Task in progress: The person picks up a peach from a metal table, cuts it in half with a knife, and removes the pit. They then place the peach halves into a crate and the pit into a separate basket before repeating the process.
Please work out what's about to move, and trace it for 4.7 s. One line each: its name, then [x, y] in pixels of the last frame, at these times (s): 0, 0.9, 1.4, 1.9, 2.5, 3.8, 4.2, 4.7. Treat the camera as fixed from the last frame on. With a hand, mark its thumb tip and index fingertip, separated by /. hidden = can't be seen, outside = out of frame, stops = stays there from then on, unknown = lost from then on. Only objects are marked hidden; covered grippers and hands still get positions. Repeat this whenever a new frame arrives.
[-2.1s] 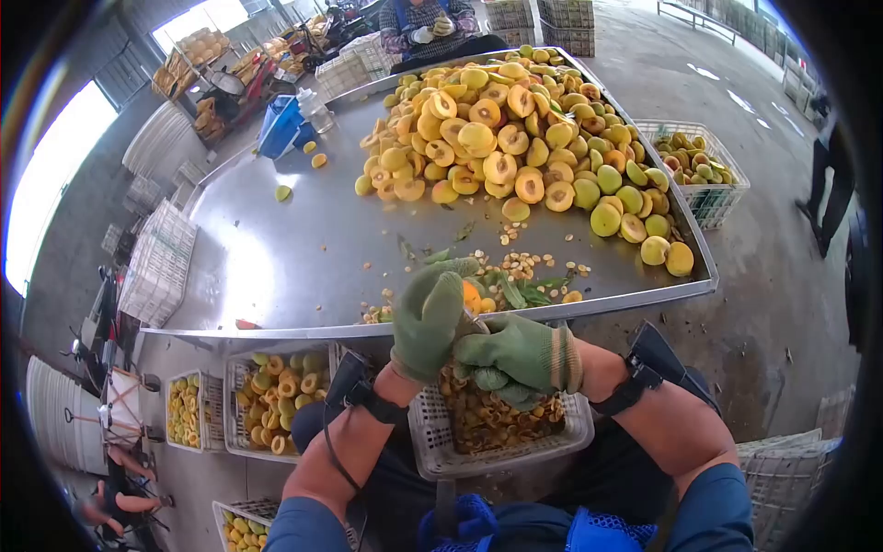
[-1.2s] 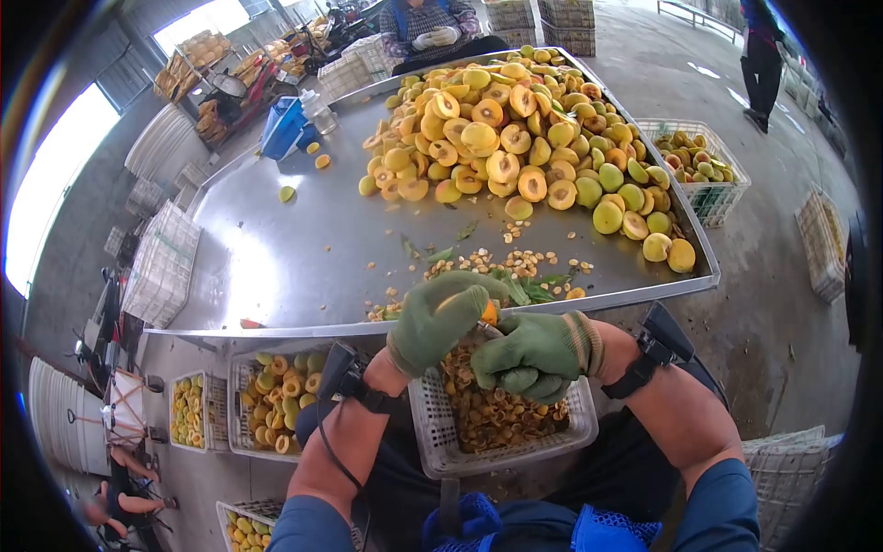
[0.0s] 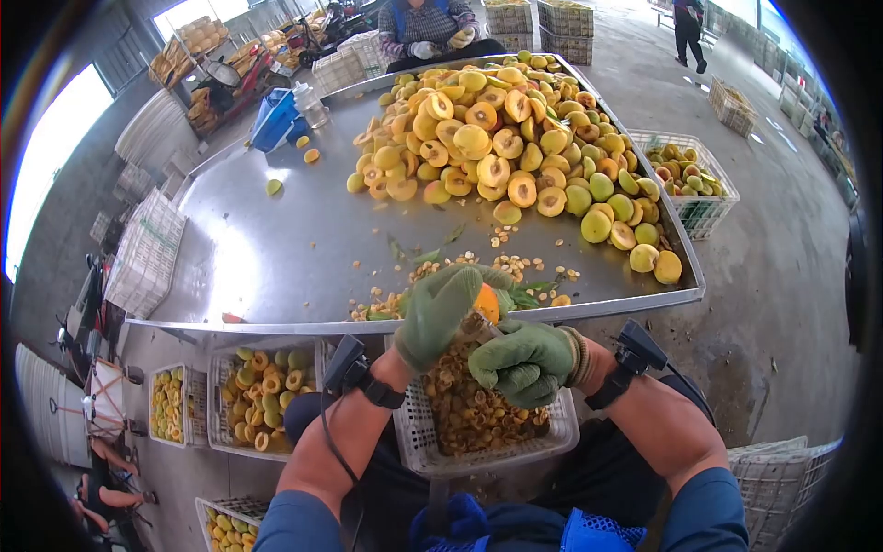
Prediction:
metal pitting knife: [488, 327] hidden hidden hidden hidden hidden [520, 429] hidden
yellow peach half: [484, 304] [359, 324] hidden hidden hidden hidden hidden hidden
left hand: [477, 277]/[499, 282] [369, 323]/[367, 296] [256, 409]/[270, 404] [258, 375]/[249, 368] [223, 389]/[213, 380] [231, 414]/[218, 411] [299, 375]/[274, 365] [271, 405]/[260, 396]
right hand: [480, 360]/[489, 380] [483, 373]/[519, 386] [496, 393]/[525, 414] [496, 403]/[523, 428] [518, 427]/[534, 428] [523, 422]/[544, 448] [517, 426]/[544, 448] [510, 424]/[536, 445]

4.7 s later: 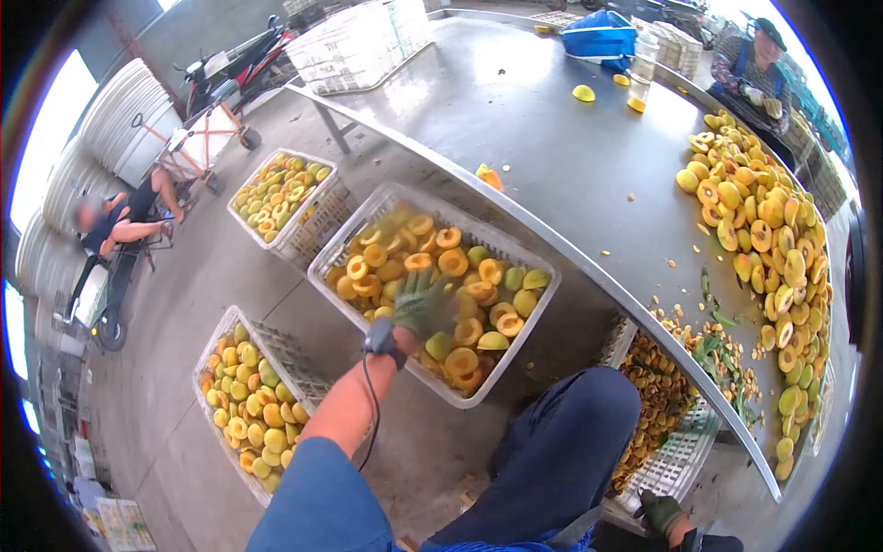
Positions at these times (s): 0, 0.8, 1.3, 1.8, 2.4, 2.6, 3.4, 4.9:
metal pitting knife: hidden hidden [634, 498] [700, 493] [789, 468] [793, 488] [803, 467] [763, 424]
yellow peach half: [785, 448] [785, 448] [785, 448] [785, 448] [785, 448] [785, 448] [803, 422] [762, 404]
left hand: [455, 307]/[448, 287] [383, 296]/[377, 275] [500, 355]/[508, 335] [531, 296]/[532, 272] [648, 349]/[630, 339] [796, 417]/[797, 397] [809, 449]/[812, 414] [786, 392]/[782, 386]
right hand: [643, 492]/[638, 519] [648, 490]/[642, 518] [645, 497]/[639, 517] [640, 502]/[634, 519] [787, 466]/[771, 470] [798, 483]/[786, 479] [796, 472]/[785, 472] [757, 442]/[761, 431]

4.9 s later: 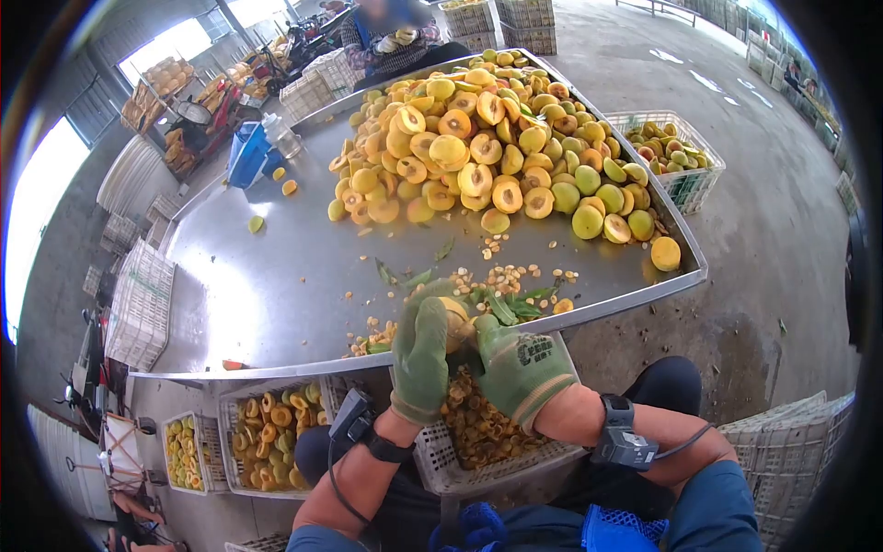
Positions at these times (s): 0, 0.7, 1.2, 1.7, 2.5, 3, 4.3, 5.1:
metal pitting knife: [472, 335] [471, 358] [497, 358] [509, 376] [513, 409] [530, 409] [499, 413] [521, 369]
yellow peach half: [453, 323] [456, 326] [459, 337] [477, 353] [476, 392] [499, 390] [488, 381] [271, 390]
left hand: [430, 305]/[448, 291] [443, 321]/[451, 295] [470, 335]/[473, 298] [489, 347]/[501, 325] [486, 401]/[492, 356] [517, 396]/[531, 363] [465, 377]/[485, 343] [284, 390]/[277, 382]
right hand: [485, 353]/[485, 338] [466, 383]/[464, 376] [492, 387]/[491, 396] [514, 414]/[517, 420] [517, 443]/[519, 459] [530, 444]/[540, 452] [505, 437]/[511, 463] [492, 396]/[517, 396]

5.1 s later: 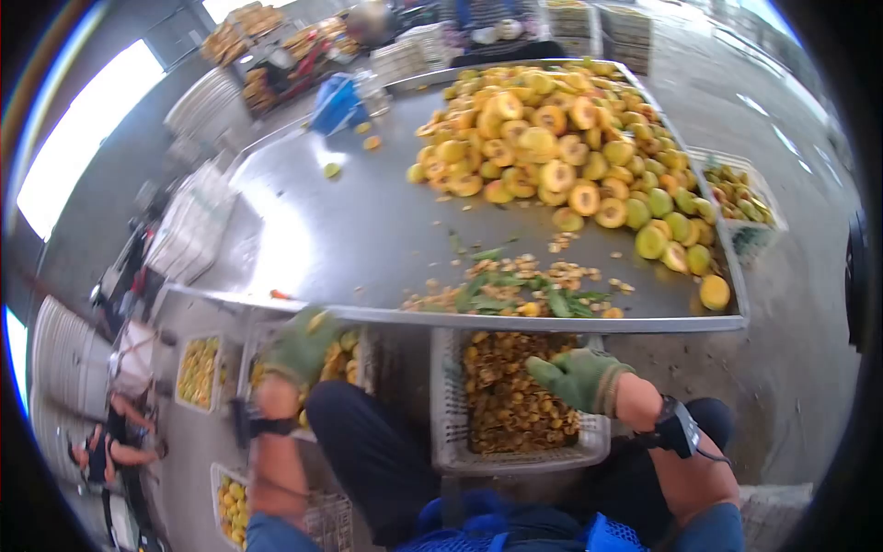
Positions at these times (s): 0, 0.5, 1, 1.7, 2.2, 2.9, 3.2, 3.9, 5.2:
metal pitting knife: [566, 356] [578, 340] [610, 292] [568, 305] hidden hidden hidden hidden [573, 328]
yellow peach half: [567, 219] [571, 219] [555, 250] [553, 293] [556, 299] [554, 300] [555, 301] [550, 302] [559, 318]
left hand: [334, 324]/[328, 317] [575, 224]/[555, 203] [552, 225]/[575, 241] [546, 279]/[561, 281] [563, 301]/[563, 279] [564, 299]/[564, 287] [570, 302]/[568, 283] [549, 289]/[557, 271] [562, 294]/[572, 297]
right hand: [533, 375]/[553, 383] [575, 355]/[588, 353] [603, 301]/[611, 307] [560, 316]/[570, 310] [552, 327]/[559, 318] [553, 335]/[566, 327] [551, 339]/[564, 331] [552, 340]/[557, 338] [561, 350]/[558, 378]

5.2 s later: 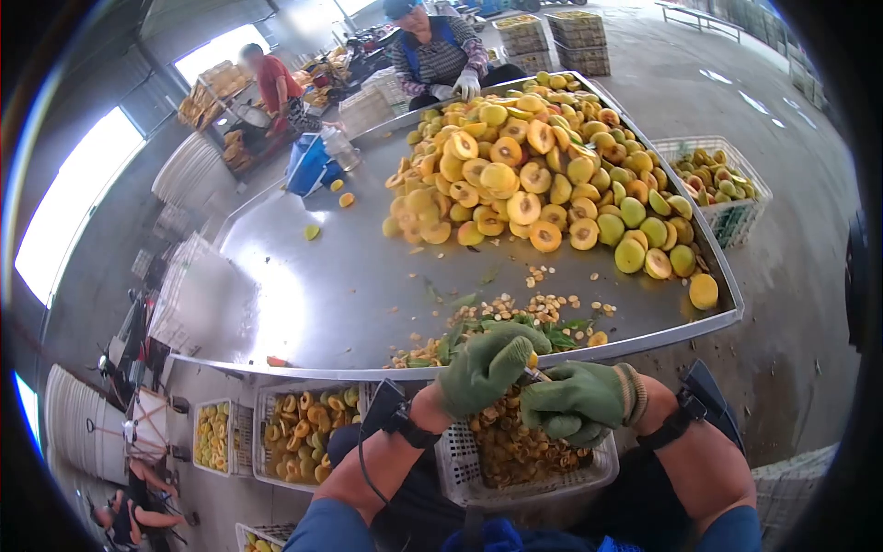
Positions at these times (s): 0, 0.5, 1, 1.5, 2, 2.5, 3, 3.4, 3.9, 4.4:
metal pitting knife: [538, 375] [520, 384] [558, 381] [590, 377] [603, 321] [536, 352] [519, 379] [522, 387] [526, 398] [525, 397]
yellow peach half: [545, 237] [545, 237] [545, 237] [549, 236] [552, 277] [513, 340] [513, 359] [521, 365] [523, 372] [542, 381]
left hand: [522, 343]/[538, 341] [485, 323]/[531, 336] [365, 391]/[367, 391] [545, 238]/[522, 237] [550, 274]/[557, 263] [504, 339]/[511, 306] [496, 340]/[516, 332] [505, 345]/[520, 336] [506, 363]/[517, 344] [536, 372]/[552, 353]
right hand: [527, 400]/[530, 425] [524, 400]/[532, 435] [539, 473]/[533, 460] [587, 396]/[595, 385] [590, 338]/[593, 348] [526, 365]/[538, 358] [514, 389]/[528, 365] [515, 397]/[532, 384] [508, 419]/[511, 421] [528, 419]/[527, 409]

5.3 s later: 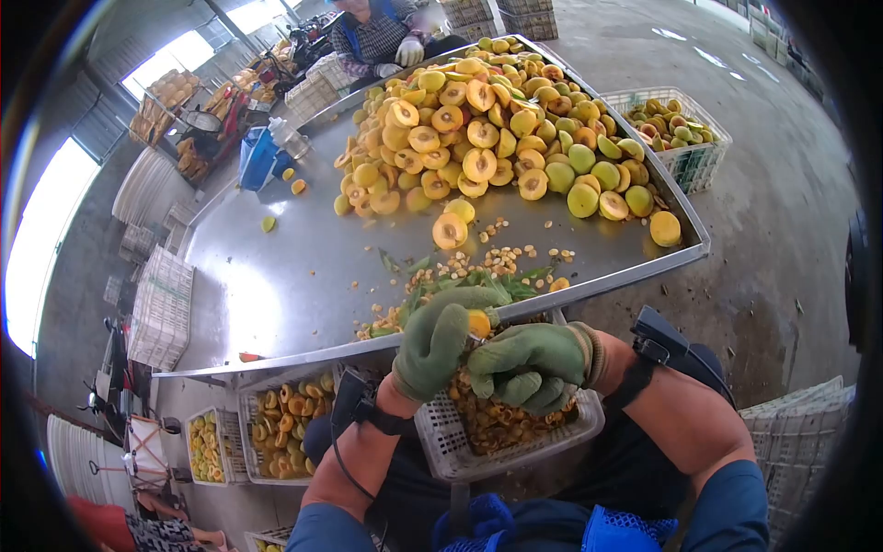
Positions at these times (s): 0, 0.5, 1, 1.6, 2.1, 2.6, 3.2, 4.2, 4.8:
metal pitting knife: [477, 344] [475, 363] [501, 351] [524, 339] [499, 282] [476, 302] hidden hidden [484, 326]
yellow peach half: [477, 323] [470, 342] [358, 358] hidden hidden hidden hidden hidden hidden
yellow peach half: [450, 232] [450, 232] [450, 232] [450, 232] [462, 265] [455, 292] [470, 304] stops
left hand: [455, 310]/[485, 297] [450, 340]/[468, 310] [325, 335]/[362, 327] [430, 248]/[408, 229] [464, 264]/[469, 247] [440, 284]/[448, 259] [462, 285]/[475, 281] [464, 297]/[473, 289] [457, 291]/[471, 278]
right hand: [477, 360]/[485, 390] [479, 381]/[488, 414] [477, 412]/[517, 429] [526, 351]/[534, 342] [493, 295]/[501, 293] [470, 314]/[484, 304] [484, 323]/[495, 298] [477, 349]/[487, 331] [477, 353]/[480, 363]

